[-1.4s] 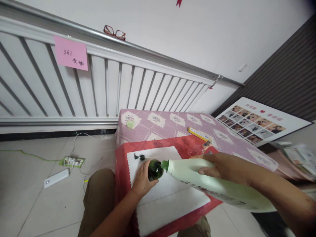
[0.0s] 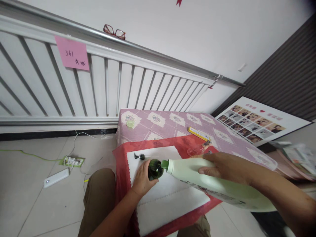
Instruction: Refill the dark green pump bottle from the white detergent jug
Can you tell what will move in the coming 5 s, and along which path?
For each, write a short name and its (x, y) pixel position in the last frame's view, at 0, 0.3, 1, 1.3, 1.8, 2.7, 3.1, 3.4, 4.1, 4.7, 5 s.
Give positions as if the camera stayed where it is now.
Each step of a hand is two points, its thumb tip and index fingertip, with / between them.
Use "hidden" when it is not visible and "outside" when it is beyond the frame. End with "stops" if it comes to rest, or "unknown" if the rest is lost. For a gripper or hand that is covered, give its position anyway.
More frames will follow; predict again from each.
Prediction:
white detergent jug: (220, 183) (220, 183) (220, 183) (220, 183) (219, 183) (219, 183) (219, 183) (219, 183) (218, 191) (207, 178) (185, 145)
right hand: (199, 168)/(206, 170) (199, 168)/(205, 170) (200, 168)/(205, 170) (200, 168)/(205, 170) (200, 168)/(207, 171) (200, 168)/(207, 171) (199, 168)/(206, 171) (199, 168)/(207, 170) (202, 175)/(205, 177) (216, 166)/(209, 164) (198, 146)/(197, 143)

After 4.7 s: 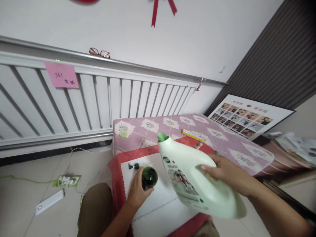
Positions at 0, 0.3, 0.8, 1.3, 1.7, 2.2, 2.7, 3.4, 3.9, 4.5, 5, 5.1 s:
white detergent jug: (195, 179) (174, 148) (164, 154) stops
dark green bottle: (149, 178) (149, 179) (149, 179) (149, 179) (149, 179) (150, 180) (150, 180) (157, 184) (165, 191) stops
black pump head with tube: (135, 166) (135, 166) (135, 166) (135, 166) (135, 166) (135, 166) (135, 166) (135, 166) (135, 166) (136, 167) (134, 174) (136, 175)
left hand: (149, 187)/(142, 168) (149, 187)/(142, 168) (149, 187)/(143, 168) (150, 187)/(143, 168) (150, 187)/(142, 168) (150, 187)/(142, 167) (150, 187)/(141, 167) (157, 194)/(148, 172) (161, 206)/(151, 175) (140, 169)/(141, 162) (138, 176)/(140, 169) (141, 178)/(144, 171)
right hand: (198, 165)/(194, 164) (182, 147)/(182, 145) (170, 157)/(172, 156) (178, 192)/(178, 187) (182, 208)/(179, 202) (182, 215)/(178, 208) (181, 183)/(177, 183) (181, 180)/(178, 179) (183, 179)/(180, 177) (185, 179)/(182, 178) (188, 180)/(185, 179) (188, 180)/(185, 179)

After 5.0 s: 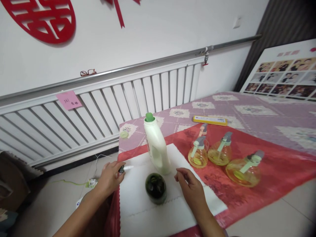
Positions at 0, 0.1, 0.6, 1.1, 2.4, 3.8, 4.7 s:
black pump head with tube: (121, 170) (120, 170) (124, 166) (140, 166) (153, 172) (150, 175) (151, 174)
left hand: (123, 171)/(126, 164) (120, 172)/(125, 165) (125, 171)/(135, 165) (138, 168)/(147, 167) (147, 190)/(143, 174) (155, 190)/(152, 174) (153, 182)/(150, 176)
right hand: (178, 173)/(177, 172) (178, 172)/(176, 171) (178, 172)/(176, 172) (178, 173)/(176, 173) (163, 182)/(161, 174) (153, 186)/(151, 175) (154, 188)/(153, 176)

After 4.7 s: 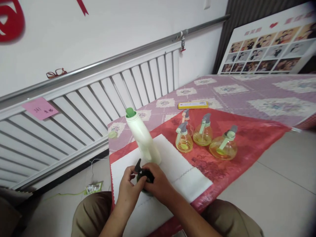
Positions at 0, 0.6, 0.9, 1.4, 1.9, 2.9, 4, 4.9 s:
left hand: (142, 176)/(139, 171) (142, 176)/(140, 170) (142, 176)/(140, 173) (141, 177)/(142, 170) (142, 177)/(141, 168) (141, 181)/(137, 167) (144, 184)/(141, 168) (144, 184)/(141, 166)

